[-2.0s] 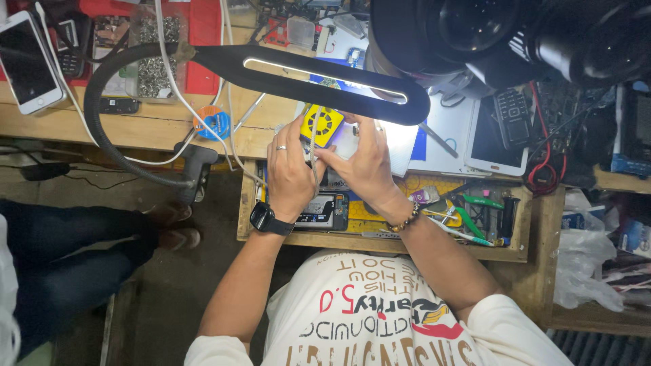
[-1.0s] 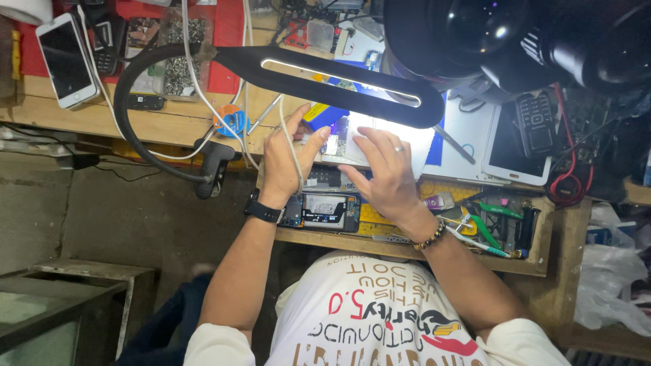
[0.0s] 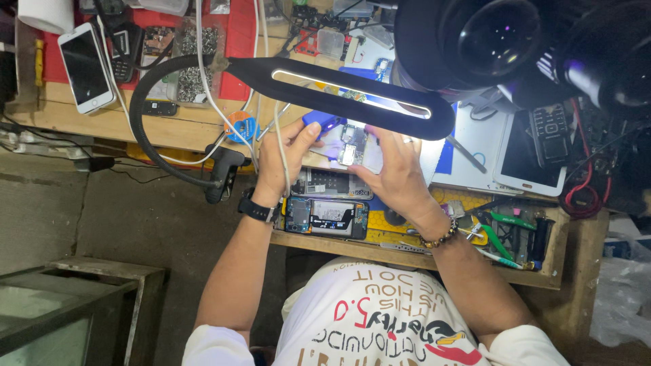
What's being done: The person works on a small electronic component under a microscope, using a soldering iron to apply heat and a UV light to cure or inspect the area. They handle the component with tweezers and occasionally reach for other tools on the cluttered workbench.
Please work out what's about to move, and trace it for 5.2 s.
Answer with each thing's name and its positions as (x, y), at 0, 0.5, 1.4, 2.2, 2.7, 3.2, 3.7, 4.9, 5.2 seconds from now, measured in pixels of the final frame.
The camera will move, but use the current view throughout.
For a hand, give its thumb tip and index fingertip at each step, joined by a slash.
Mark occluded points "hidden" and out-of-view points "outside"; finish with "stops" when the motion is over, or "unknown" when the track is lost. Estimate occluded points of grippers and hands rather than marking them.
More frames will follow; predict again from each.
yellow and blue UV lamp: (321, 120) (332, 121) (331, 129) (332, 124) (334, 121) (327, 123) (323, 116) (336, 124) (338, 127)
small phone circuit board: (352, 145) (367, 141) (354, 155) (365, 145) (360, 143) (360, 143) (360, 143) (360, 148) (360, 151)
left hand: (316, 126)/(320, 117) (328, 132)/(325, 119) (328, 135)/(329, 123) (325, 128)/(329, 120) (329, 125)/(332, 117) (322, 126)/(325, 120) (335, 110)/(332, 103) (342, 128)/(342, 120) (345, 129)/(344, 119)
right hand: (351, 168)/(368, 126) (359, 163)/(386, 124) (359, 179)/(385, 138) (389, 182)/(417, 144) (576, 176)/(622, 163) outside outside (359, 170)/(378, 129) (357, 171)/(375, 128)

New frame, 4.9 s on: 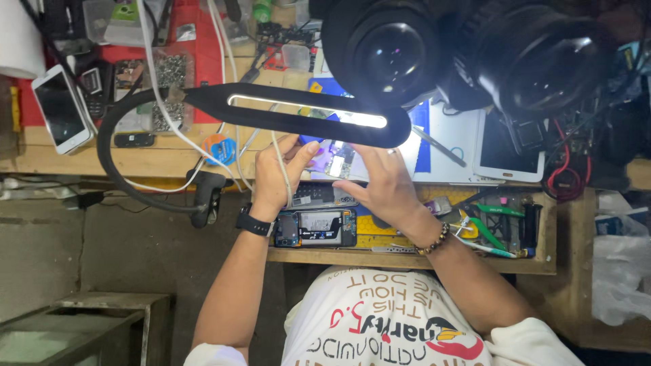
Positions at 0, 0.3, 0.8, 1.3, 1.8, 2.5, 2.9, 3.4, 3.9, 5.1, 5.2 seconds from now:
yellow and blue UV lamp: (310, 141) (313, 144) (320, 147) (327, 149) (317, 148) (318, 141) (317, 143) (315, 141) (316, 145) (330, 155) (331, 154)
left hand: (317, 145)/(317, 136) (319, 146)/(318, 135) (329, 154)/(319, 136) (335, 159)/(323, 133) (326, 153)/(319, 137) (320, 152)/(311, 132) (318, 153)/(310, 131) (318, 149)/(309, 131) (322, 148)/(315, 137) (329, 165)/(320, 138) (329, 162)/(321, 136)
right hand: (339, 183)/(351, 142) (338, 185)/(348, 141) (337, 189)/(348, 144) (338, 193)/(351, 151) (345, 181)/(360, 143) (360, 131)/(367, 117) (338, 112)/(344, 98) (340, 192)/(347, 154) (374, 153)/(386, 126) (385, 178)/(397, 149) (386, 179)/(398, 150)

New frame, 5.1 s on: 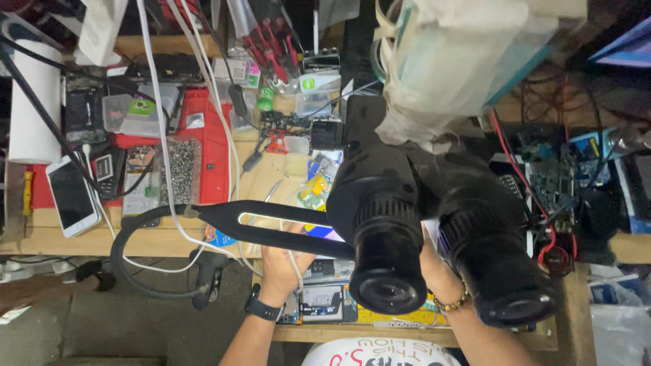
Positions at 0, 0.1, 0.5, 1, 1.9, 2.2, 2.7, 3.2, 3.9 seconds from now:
yellow and blue UV lamp: (319, 233) (320, 231) (324, 205) (318, 217) (319, 214) stops
left hand: (318, 241)/(310, 217) (318, 239)/(310, 215) (315, 232)/(304, 210) (319, 231)/(310, 206) (313, 227)/(308, 201) stops
right hand: (372, 254)/(383, 225) (373, 255)/(384, 225) (364, 232)/(379, 203) (364, 241)/(372, 229) (366, 241)/(370, 237) (369, 244)/(373, 242) (378, 245)/(374, 233) (377, 243)/(374, 229) (371, 239)/(370, 226)

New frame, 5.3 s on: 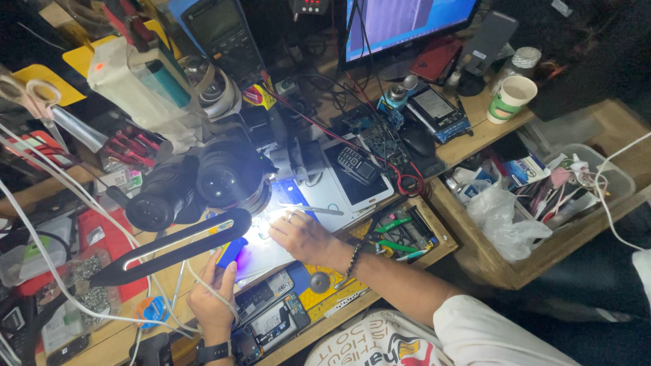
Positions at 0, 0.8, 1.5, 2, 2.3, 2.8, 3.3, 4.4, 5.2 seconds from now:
small phone circuit board: (261, 229) (261, 229) (263, 229) (263, 229) (264, 227) (268, 226) (267, 228) (258, 242) (260, 241)
right hand: (281, 239)/(275, 234) (281, 238)/(273, 232) (283, 239)/(273, 230) (284, 238)/(274, 229) (284, 238)/(274, 228) (290, 237)/(279, 227) (291, 237)/(279, 228) (278, 250)/(269, 245) (269, 254)/(259, 227)

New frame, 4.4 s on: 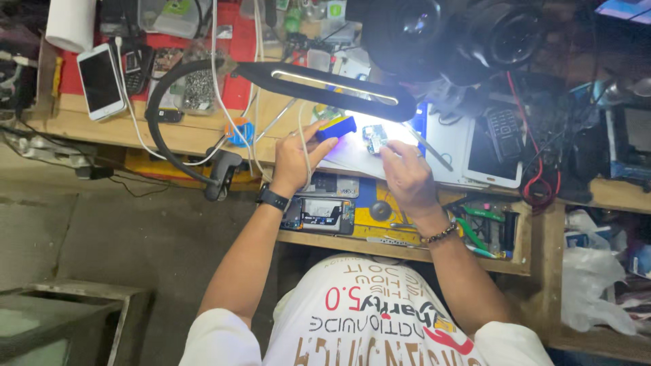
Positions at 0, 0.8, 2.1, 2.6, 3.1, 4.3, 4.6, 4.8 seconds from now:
yellow and blue UV lamp: (336, 127) (335, 120) (336, 117) (329, 114) (314, 111) (318, 112) (322, 114) (332, 119)
small phone circuit board: (374, 138) (372, 139) hidden hidden hidden hidden (352, 133) (346, 142)
left hand: (334, 142)/(325, 120) (333, 135)/(325, 113) (334, 135)/(326, 112) (331, 136)/(316, 109) (314, 133)/(296, 116) (316, 129)/(304, 116) (319, 132)/(309, 118) (329, 139)/(316, 123)
right hand: (384, 159)/(383, 149) (370, 156)/(382, 125) (572, 121)/(597, 89) (446, 165)/(451, 153) (365, 114)/(374, 101) (376, 120)/(390, 95) (357, 154)/(370, 113) (351, 161)/(363, 109)

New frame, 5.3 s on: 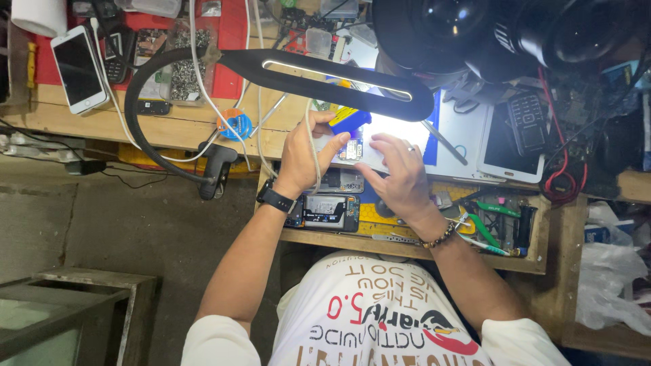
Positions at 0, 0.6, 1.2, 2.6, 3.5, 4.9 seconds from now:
small phone circuit board: (352, 145) (352, 151) (364, 152) (397, 129) stops
right hand: (359, 168)/(372, 143) (343, 168)/(361, 134) (358, 174)/(375, 136) (380, 140)/(415, 129) (383, 144)/(412, 146) (385, 145)/(416, 137)

